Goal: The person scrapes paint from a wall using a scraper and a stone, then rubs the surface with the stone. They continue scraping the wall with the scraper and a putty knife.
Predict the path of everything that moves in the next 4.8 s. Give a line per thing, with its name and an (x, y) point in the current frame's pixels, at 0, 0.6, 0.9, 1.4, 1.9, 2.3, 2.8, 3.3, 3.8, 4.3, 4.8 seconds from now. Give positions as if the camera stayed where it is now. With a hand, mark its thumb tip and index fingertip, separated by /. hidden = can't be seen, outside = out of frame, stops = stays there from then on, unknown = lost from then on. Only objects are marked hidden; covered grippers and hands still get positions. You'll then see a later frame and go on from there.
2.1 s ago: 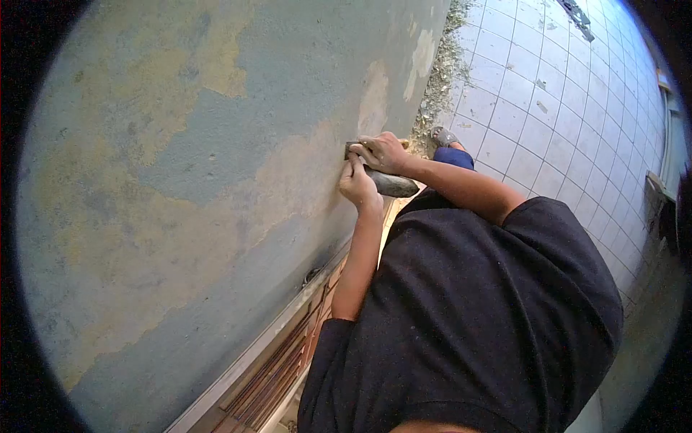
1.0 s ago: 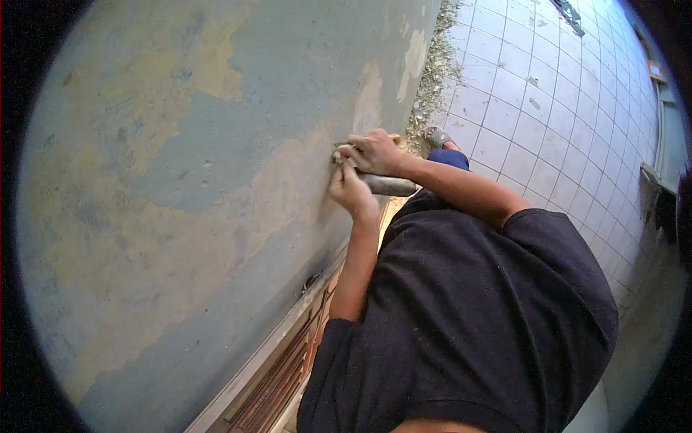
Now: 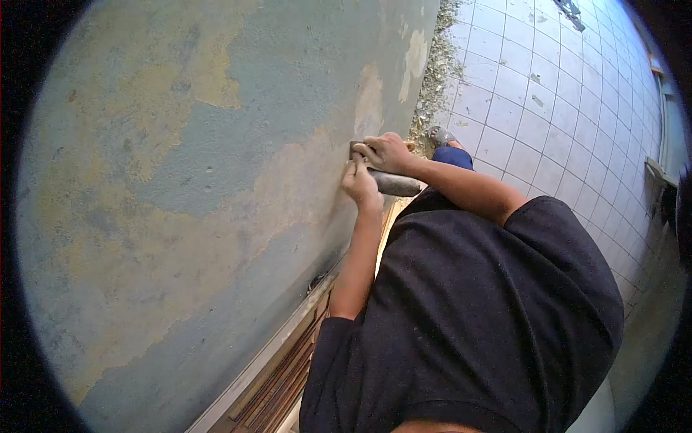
narrow scraper with wooden handle: (370, 148) (362, 146) (361, 149) (370, 140) (350, 148) (375, 138) (371, 139) (346, 148) (372, 135) (360, 139) (375, 141)
left hand: (352, 152)/(362, 152) (347, 151)/(353, 145) (344, 156)/(352, 152) (358, 144)/(365, 141) (338, 159)/(341, 150) (361, 139)/(371, 138) (356, 142)/(362, 140) (328, 158)/(332, 150) (356, 136)/(365, 136) (345, 147)/(350, 140) (360, 142)/(370, 141)
right hand: (356, 152)/(361, 151) (351, 152)/(347, 150) (348, 153)/(347, 150) (362, 145)/(364, 144) (338, 156)/(344, 153) (365, 138)/(377, 141) (360, 140)/(371, 143) (335, 159)/(341, 150) (361, 134)/(372, 134) (348, 142)/(358, 141) (368, 146)/(374, 138)

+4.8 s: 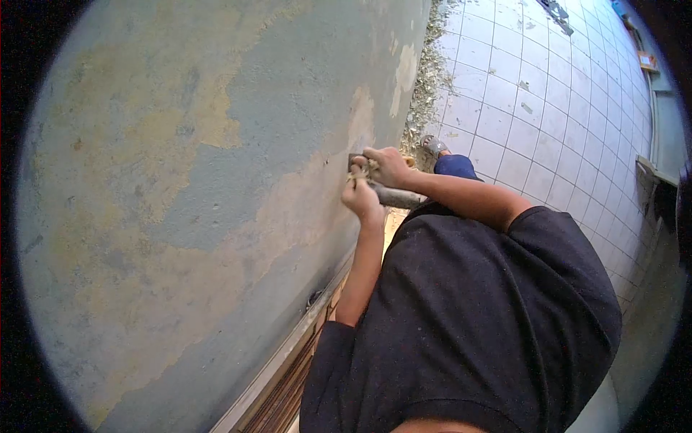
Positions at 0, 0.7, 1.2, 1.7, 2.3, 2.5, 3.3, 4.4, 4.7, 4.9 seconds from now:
narrow scraper with wooden handle: (368, 162) (351, 157) (368, 154) (359, 149) (358, 156) (367, 142) (338, 151) (345, 140) (364, 147) (370, 123)
wide gray metal putty blade: (395, 197) (383, 193) (397, 191) (391, 185) (392, 195) (397, 177) (381, 190) (385, 176) (403, 185) (404, 163)
left hand: (353, 165)/(363, 164) (340, 163)/(342, 156) (358, 160)/(366, 162) (348, 155)/(352, 149) (346, 165)/(351, 160) (359, 148)/(360, 144) (329, 164)/(330, 155) (335, 149)/(332, 143) (355, 161)/(354, 158) (369, 133)/(365, 128)
right hand: (360, 168)/(366, 160) (346, 169)/(348, 155) (360, 157)/(369, 154) (351, 152)/(361, 149) (352, 163)/(358, 156) (364, 144)/(371, 142) (329, 158)/(345, 153) (340, 155)/(342, 139) (356, 154)/(362, 143) (369, 129)/(374, 124)

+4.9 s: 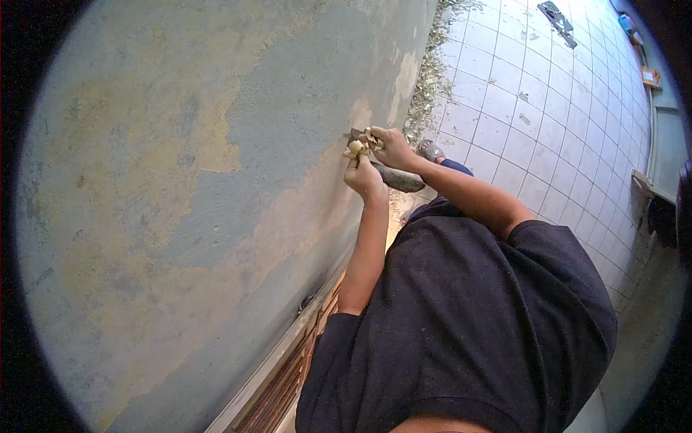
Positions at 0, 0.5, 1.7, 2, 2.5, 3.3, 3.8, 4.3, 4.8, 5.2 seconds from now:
narrow scraper with wooden handle: (365, 139) (358, 140) (373, 137) (364, 133) (367, 132) (362, 132) (360, 127) (362, 127) stops
wide gray metal putty blade: (397, 179) (392, 179) (400, 185) (396, 172) (398, 168) (397, 167) (397, 165) (398, 163) (398, 159) (401, 159)
left hand: (364, 149)/(361, 143) (353, 150)/(347, 141) (384, 143)/(385, 144) (361, 135)/(372, 135) (359, 133)/(369, 133) (355, 132)/(363, 129) (354, 131)/(366, 132) (355, 129)/(364, 128) (354, 127)/(363, 127) (358, 127)/(369, 130)
right hand: (364, 144)/(370, 139) (358, 147)/(357, 140) (375, 139)/(384, 145) (366, 132)/(376, 136) (366, 131)/(373, 132) (361, 130)/(369, 130) (361, 131)/(371, 133) (363, 127)/(369, 128) stops

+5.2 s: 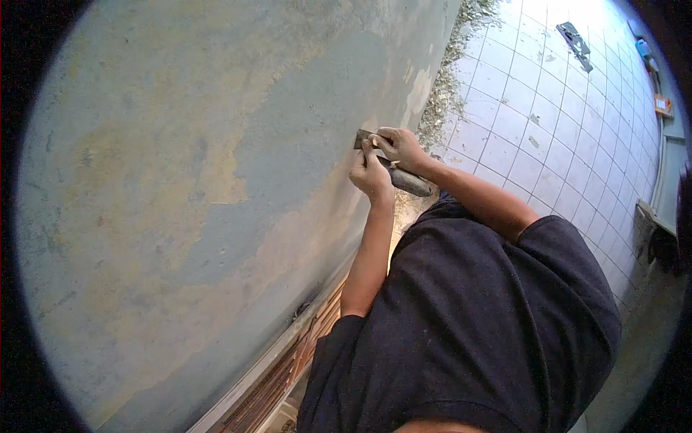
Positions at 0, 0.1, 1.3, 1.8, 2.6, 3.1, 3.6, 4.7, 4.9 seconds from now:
narrow scraper with wooden handle: (371, 140) (374, 142) (364, 158) (358, 164) (351, 166) (366, 151) (354, 158) (361, 148) (368, 145)
wide gray metal putty blade: (405, 180) (408, 180) (403, 191) (395, 198) (389, 201) (404, 189) (390, 193) (395, 188) (400, 184)
left hand: (366, 145)/(376, 148) (369, 143)/(379, 146) (356, 162)/(373, 161) (348, 168)/(362, 165) (345, 168)/(359, 165) (361, 154)/(372, 157) (346, 159)/(359, 157) (354, 152)/(366, 150) (361, 147)/(370, 150)
right hand: (372, 141)/(378, 142) (375, 139)/(382, 142) (363, 159)/(375, 157) (357, 165)/(368, 163) (351, 166)/(366, 164) (366, 153)/(379, 153) (352, 158)/(364, 156) (359, 146)/(373, 148) (365, 144)/(376, 144)

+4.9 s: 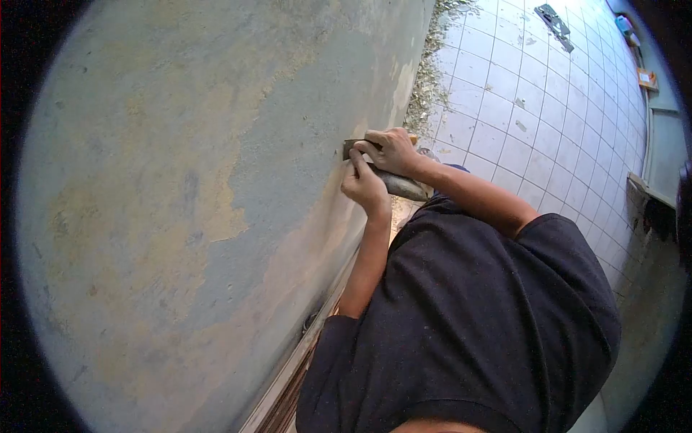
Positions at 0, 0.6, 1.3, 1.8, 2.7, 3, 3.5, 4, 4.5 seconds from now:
narrow scraper with wooden handle: (362, 147) (359, 147) (363, 145) (368, 140) (365, 146) (401, 151) (405, 188) (426, 238) (474, 144)
wide gray metal putty blade: (399, 185) (396, 185) (398, 183) (401, 179) (405, 177) (402, 204) (404, 247) (423, 261) (457, 181)
left hand: (355, 151)/(365, 152) (352, 150)/(361, 152) (355, 147)/(365, 151) (360, 141)/(367, 145) (358, 145)/(367, 154) (361, 170)/(354, 184) (352, 252)/(363, 248) (371, 280)/(383, 266) (440, 177)/(443, 171)
right hand: (359, 147)/(370, 146) (355, 146)/(366, 146) (359, 146)/(373, 148) (364, 139)/(377, 142) (361, 145)/(371, 145) (412, 163)/(403, 149) (416, 225)/(404, 186) (431, 264)/(440, 247) (475, 182)/(474, 163)

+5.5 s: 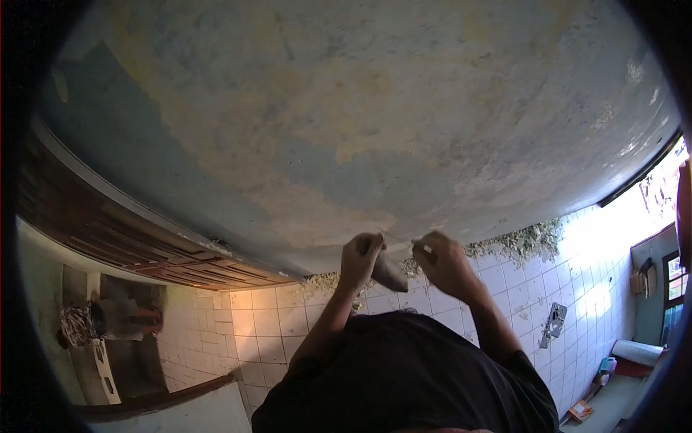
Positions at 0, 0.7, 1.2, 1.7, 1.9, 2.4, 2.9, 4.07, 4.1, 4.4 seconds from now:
narrow scraper with wooden handle: (411, 241) (372, 151) (369, 148) (378, 149) (371, 156) (396, 148) (390, 157) (393, 154) (388, 158) (377, 163)
wide gray metal putty blade: (387, 272) (396, 207) (393, 206) (395, 220) (398, 216) (415, 211) (417, 220) (409, 229) (408, 230) (406, 235)
left hand: (382, 237)/(380, 241) (370, 149)/(391, 161) (359, 150)/(389, 164) (367, 164)/(387, 174) (376, 164)/(392, 176) (394, 151)/(410, 164) (397, 158)/(418, 165) (382, 169)/(404, 179) (382, 168)/(404, 178) (392, 177)/(406, 167)
right hand: (421, 251)/(419, 246) (390, 153)/(398, 151) (385, 148)/(394, 151) (388, 153)/(398, 159) (377, 167)/(388, 176) (410, 147)/(419, 163) (404, 154)/(411, 167) (395, 162)/(401, 169) (393, 162)/(398, 167) (391, 166)/(397, 174)

